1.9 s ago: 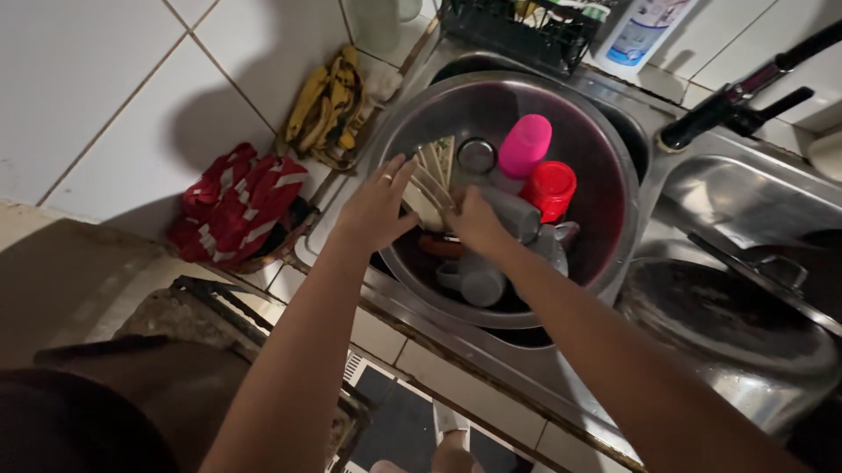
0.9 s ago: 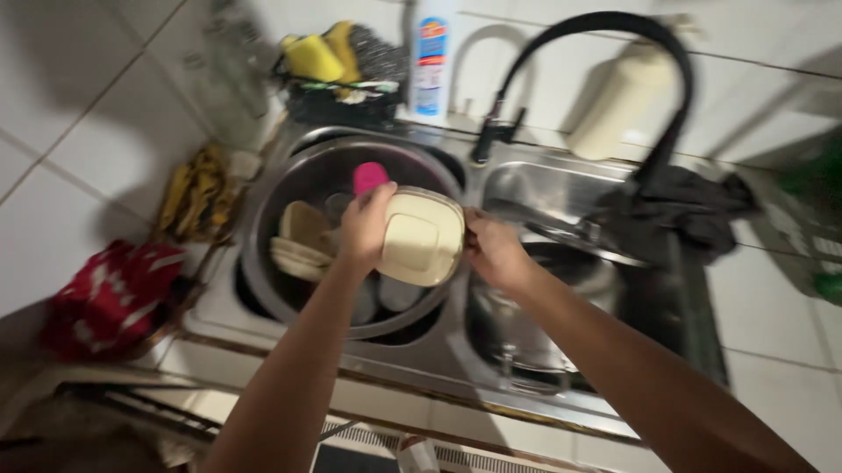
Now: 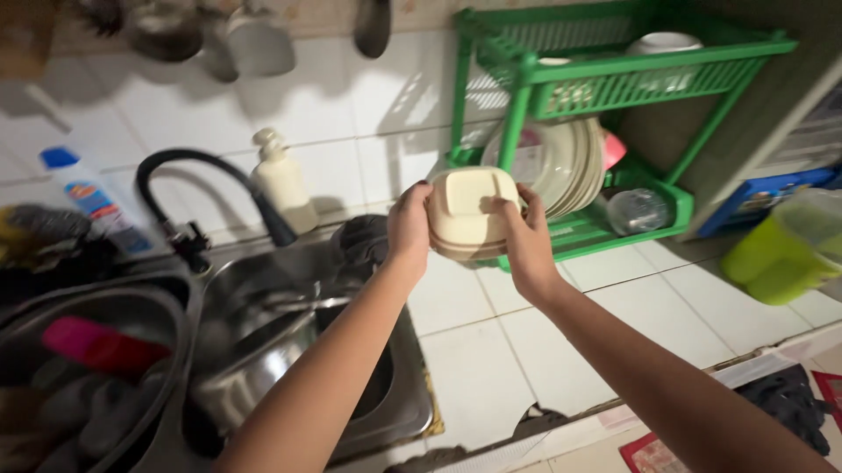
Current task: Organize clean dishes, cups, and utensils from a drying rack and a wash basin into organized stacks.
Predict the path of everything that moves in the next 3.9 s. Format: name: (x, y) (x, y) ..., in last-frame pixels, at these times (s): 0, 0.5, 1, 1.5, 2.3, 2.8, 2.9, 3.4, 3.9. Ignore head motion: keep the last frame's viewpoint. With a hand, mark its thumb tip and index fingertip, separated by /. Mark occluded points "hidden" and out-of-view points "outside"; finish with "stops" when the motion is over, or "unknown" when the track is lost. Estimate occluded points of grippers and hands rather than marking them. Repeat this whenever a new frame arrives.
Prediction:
stack of beige square bowls: (471, 212) (531, 123) (593, 58) (580, 43) (548, 74) (559, 66) stops
left hand: (424, 186)/(438, 190) (485, 101)/(479, 91) (543, 37)/(537, 31) (533, 16)/(524, 36) (514, 65)/(497, 80) (537, 34)/(533, 28) (547, 22)/(542, 18) (545, 58)/(555, 43) (334, 219)/(332, 199)
right hand: (501, 200)/(513, 186) (571, 118)/(582, 94) (629, 44)/(631, 33) (600, 17)/(595, 31) (573, 52)/(560, 74) (570, 63)/(566, 57) (589, 44)/(580, 33) (593, 53)/(576, 45) (389, 190)/(366, 177)

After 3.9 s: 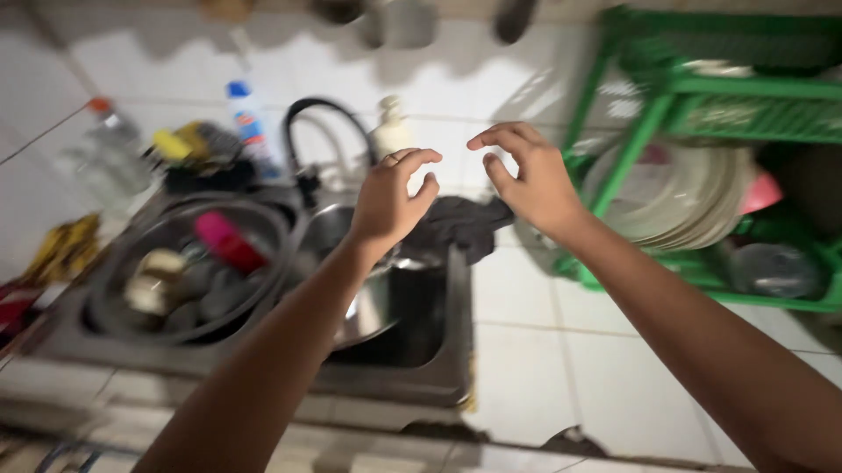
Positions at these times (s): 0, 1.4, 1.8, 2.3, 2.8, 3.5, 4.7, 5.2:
stack of beige square bowls: (147, 294) (147, 294) (153, 288) (161, 293) (180, 257) (382, 232) (664, 131) (732, 143)
left hand: (433, 176)/(437, 157) (135, 271)/(127, 257) (129, 272)/(131, 257) (131, 265)/(137, 255) (154, 221)/(170, 226) (375, 185)/(382, 193) (637, 96)/(634, 79) (675, 112)/(676, 102)
right hand: (490, 161)/(472, 144) (181, 270)/(172, 257) (167, 298)/(169, 272) (177, 280)/(178, 278) (213, 233)/(206, 234) (374, 221)/(422, 210) (636, 164)/(730, 108) (703, 179)/(796, 112)

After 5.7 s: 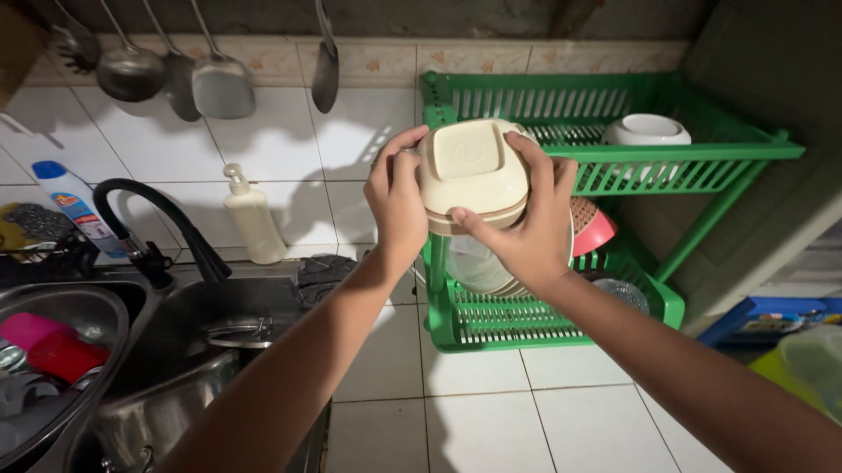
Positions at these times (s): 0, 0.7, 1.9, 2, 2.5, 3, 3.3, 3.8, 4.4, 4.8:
stack of beige square bowls: (474, 175) (482, 122) (494, 139) (497, 137) (508, 133) (508, 133) hidden hidden hidden hidden
left hand: (408, 156)/(421, 133) (440, 109)/(444, 100) (480, 120)/(473, 135) (480, 122)/(474, 136) (427, 164)/(404, 134) (218, 264)/(211, 238) (75, 324)/(74, 302) outside outside outside
right hand: (457, 217)/(517, 141) (475, 135)/(516, 90) (512, 126)/(534, 126) (516, 125)/(539, 131) (456, 177)/(466, 137) (203, 291)/(202, 255) (52, 340)/(58, 313) outside outside outside

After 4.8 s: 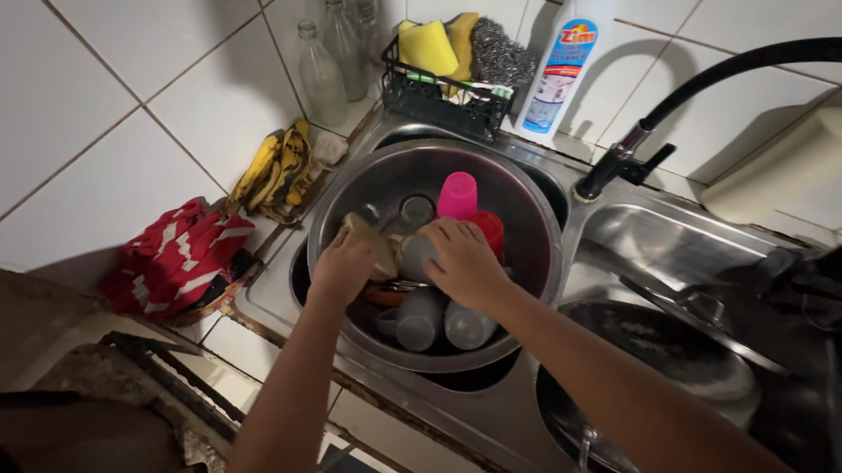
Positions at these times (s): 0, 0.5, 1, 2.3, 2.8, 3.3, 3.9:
stack of beige square bowls: (370, 247) (396, 262) (588, 290) hidden hidden outside outside
left hand: (362, 264)/(365, 255) (383, 240)/(390, 234) (558, 224)/(568, 228) unknown
right hand: (427, 263)/(422, 234) (480, 287)/(480, 251) (729, 366)/(752, 274) unknown

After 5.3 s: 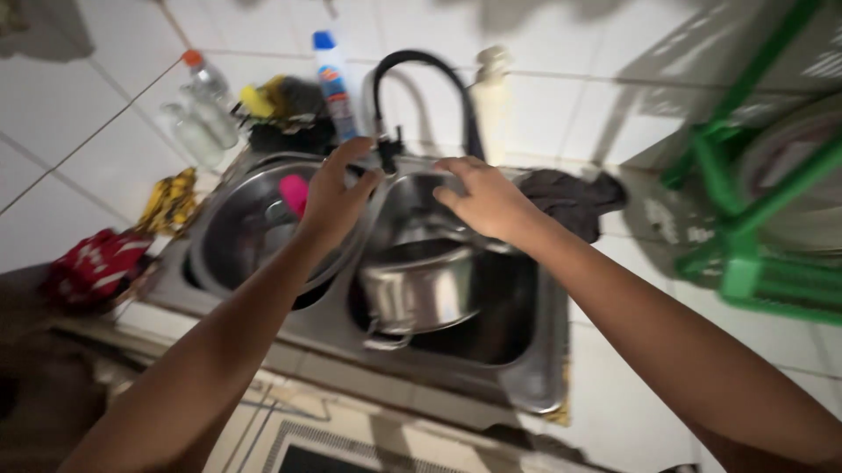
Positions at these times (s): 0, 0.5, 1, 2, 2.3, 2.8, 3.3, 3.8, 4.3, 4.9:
pink plastic cup: (293, 192) (293, 192) (293, 192) (306, 194) (313, 200) (298, 198) (309, 190) (321, 212) stops
clear drinking glass: hidden hidden (255, 202) (298, 213) (285, 212) (259, 201) (247, 202) (247, 198) (256, 169) (355, 162)
clear drinking glass: hidden hidden hidden hidden hidden hidden (280, 200) (279, 207) (286, 166) (391, 187)
left hand: (376, 174)/(365, 142) (287, 219)/(276, 198) (249, 210)/(249, 200) (306, 225)/(298, 201) (291, 223)/(286, 199) (264, 215)/(263, 188) (252, 217)/(251, 191) (252, 213)/(250, 186) (262, 184)/(260, 156) (361, 177)/(365, 143)
right hand: (437, 192)/(437, 168) (347, 242)/(342, 219) (305, 240)/(309, 224) (291, 206)/(309, 171) (301, 210)/(314, 183) (281, 207)/(299, 184) (291, 185)/(305, 154) (292, 227)/(293, 199) (288, 188)/(302, 153) (392, 203)/(423, 163)

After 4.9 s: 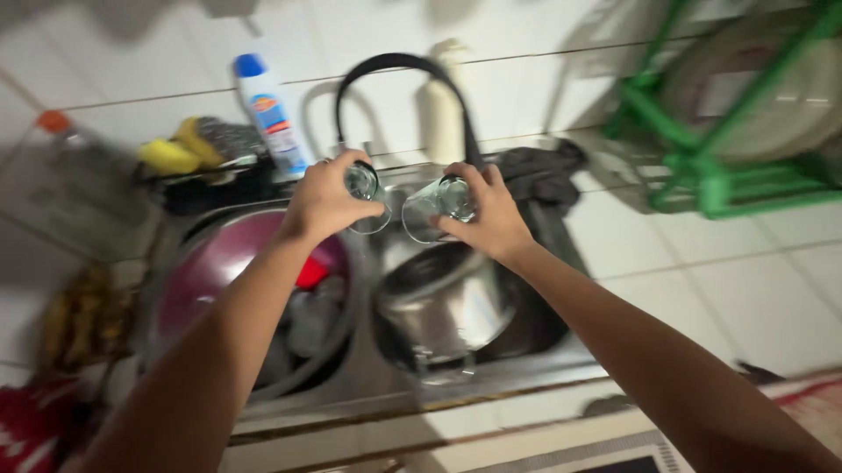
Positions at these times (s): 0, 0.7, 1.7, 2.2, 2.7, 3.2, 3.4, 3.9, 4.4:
clear drinking glass: (364, 194) (819, 110) outside outside outside outside outside outside outside
clear drinking glass: (438, 209) outside outside outside outside outside outside outside outside
left hand: (379, 209)/(368, 170) (819, 127)/(802, 62) outside outside outside outside outside outside outside
right hand: (433, 226)/(448, 174) outside outside outside outside outside outside outside outside

